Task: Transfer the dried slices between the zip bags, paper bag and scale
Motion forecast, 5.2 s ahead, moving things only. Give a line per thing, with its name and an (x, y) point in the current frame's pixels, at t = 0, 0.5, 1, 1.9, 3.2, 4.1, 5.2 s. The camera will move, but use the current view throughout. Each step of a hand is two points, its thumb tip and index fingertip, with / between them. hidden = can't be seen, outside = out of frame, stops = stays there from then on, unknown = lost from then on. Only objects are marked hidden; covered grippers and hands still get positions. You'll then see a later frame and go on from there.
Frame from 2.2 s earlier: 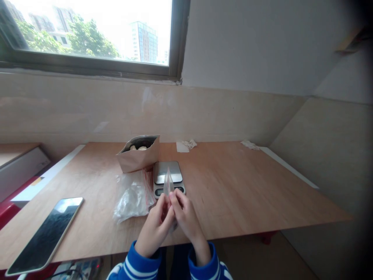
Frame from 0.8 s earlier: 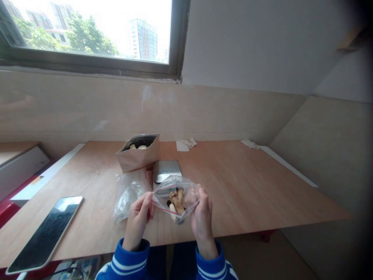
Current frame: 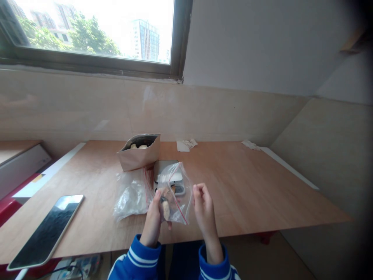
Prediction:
clear zip bag with red seal: (174, 195) (171, 196) (173, 201) (144, 188) (138, 191) (138, 189) (140, 195)
bunch of brown dried slices: (168, 192) (164, 193) (166, 193) (178, 182) (136, 145) (138, 147) hidden
small pale dried slice: (166, 210) (164, 210) (163, 212) (138, 195) (133, 196) (135, 194) (141, 188)
left hand: (161, 191)/(172, 191) (160, 191)/(168, 196) (162, 193)/(167, 198) (134, 190)/(141, 183) (133, 194)/(137, 188) (128, 195)/(134, 185) (140, 197)/(136, 186)
right hand: (196, 187)/(194, 196) (176, 197)/(174, 188) (169, 201)/(172, 189) (183, 187)/(185, 175) (135, 148)/(131, 140) (148, 145)/(142, 140) (140, 199)/(137, 189)

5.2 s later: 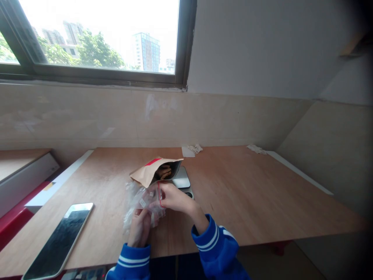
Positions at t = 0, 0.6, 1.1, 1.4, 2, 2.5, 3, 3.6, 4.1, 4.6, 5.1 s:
clear zip bag with red seal: (150, 202) (150, 201) (151, 201) (151, 202) (151, 200) (152, 199) (154, 203) (152, 204) (136, 215) (136, 219) (146, 214)
brown paper bag with red label: (154, 170) (154, 170) (154, 170) (154, 170) (154, 170) (154, 170) (147, 171) (147, 171) (143, 163) stops
small pale dried slice: (151, 195) (157, 191) (155, 178) (162, 160) (156, 173) (152, 175) (152, 183) (150, 182) hidden hidden hidden
left hand: (150, 204)/(145, 192) (148, 203)/(145, 191) (148, 203)/(145, 193) (148, 202)/(145, 192) (144, 201)/(145, 190) (143, 202)/(136, 188) (144, 203)/(136, 188) (138, 203)/(136, 189) (125, 212)/(126, 206) (124, 209)/(130, 204) (138, 201)/(136, 197)
right hand: (151, 206)/(148, 196) (157, 197)/(153, 192) (158, 182)/(154, 175) (160, 166)/(162, 157) (165, 172)/(164, 175) (163, 171)/(154, 172) (161, 181)/(154, 179) (158, 184)/(156, 163) (143, 170)/(143, 155) (139, 179)/(138, 169) (152, 184)/(149, 186)

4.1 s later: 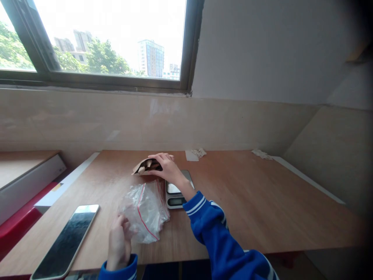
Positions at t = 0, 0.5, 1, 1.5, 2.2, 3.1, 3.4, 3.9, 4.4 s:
clear zip bag with red seal: (142, 218) (137, 223) (149, 214) (165, 218) (161, 207) (155, 204) (155, 203) (155, 207) (155, 207)
left hand: (131, 215)/(132, 208) (131, 212)/(135, 206) (144, 203)/(142, 200) (153, 208)/(153, 207) (143, 201)/(138, 202) (157, 201)/(157, 190) (160, 209)/(160, 194) (156, 213)/(157, 198) (156, 212)/(156, 199)
right hand: (149, 173)/(149, 158) (144, 182)/(143, 171) (158, 188)/(154, 189) (161, 199)/(166, 197) (169, 204)/(167, 193) (159, 212)/(162, 204) (192, 204)/(184, 199) (195, 206)/(186, 201) (204, 200)/(195, 193)

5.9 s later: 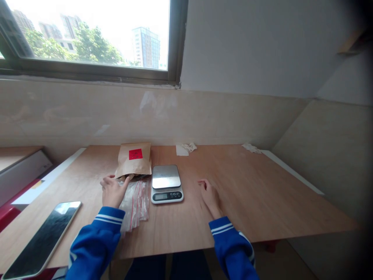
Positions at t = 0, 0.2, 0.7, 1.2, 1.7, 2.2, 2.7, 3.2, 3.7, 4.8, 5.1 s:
pale dried slices with dark rind: hidden hidden hidden (132, 179) (167, 169) stops
curved brown dried slices: hidden hidden hidden hidden hidden hidden hidden (142, 180) (159, 178) stops
left hand: (129, 176)/(115, 175) (133, 176)/(114, 174) (133, 175)/(120, 169) (131, 179)/(133, 176) (167, 178)/(171, 175) (136, 177)/(129, 177) (140, 174)/(129, 178) (145, 186)/(136, 187) (162, 183)/(154, 175) unknown

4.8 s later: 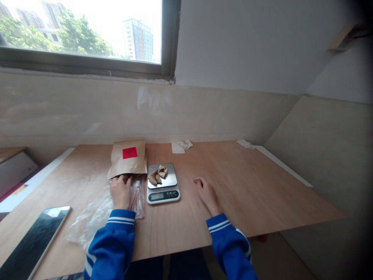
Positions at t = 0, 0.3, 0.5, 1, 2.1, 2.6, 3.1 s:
clear zip bag with red seal: (93, 222) (93, 222) (93, 222) (93, 222) (111, 210) (123, 191) (144, 198)
dark dried slice: hidden hidden (140, 178) (171, 177) stops
right hand: (199, 182)/(194, 182) (199, 182)/(194, 182) (199, 182)/(194, 182) (200, 182)/(194, 182) (200, 182)/(194, 182) (184, 183)/(179, 181) (165, 187)/(167, 195)

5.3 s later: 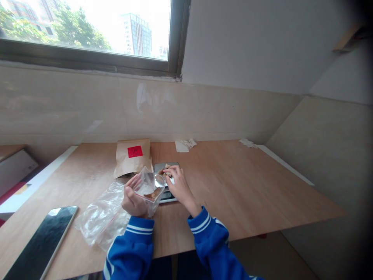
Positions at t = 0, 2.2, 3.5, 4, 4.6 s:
clear zip bag with red seal: (149, 191) (147, 192) (160, 187) (169, 210) (177, 205)
pale dried slices with dark rind: (161, 177) (153, 180) (159, 184) (162, 212) (175, 211)
curved brown dried slices: (150, 194) (145, 190) (161, 193) (180, 214) (183, 208)
left hand: (127, 188)/(137, 177) (131, 188)/(138, 177) (137, 191)/(150, 171) (150, 193)/(154, 193) (154, 196)/(161, 188)
right hand: (168, 176)/(163, 173) (156, 174)/(153, 175) (174, 195)/(167, 180) (194, 194)/(181, 187) (198, 196)/(193, 196)

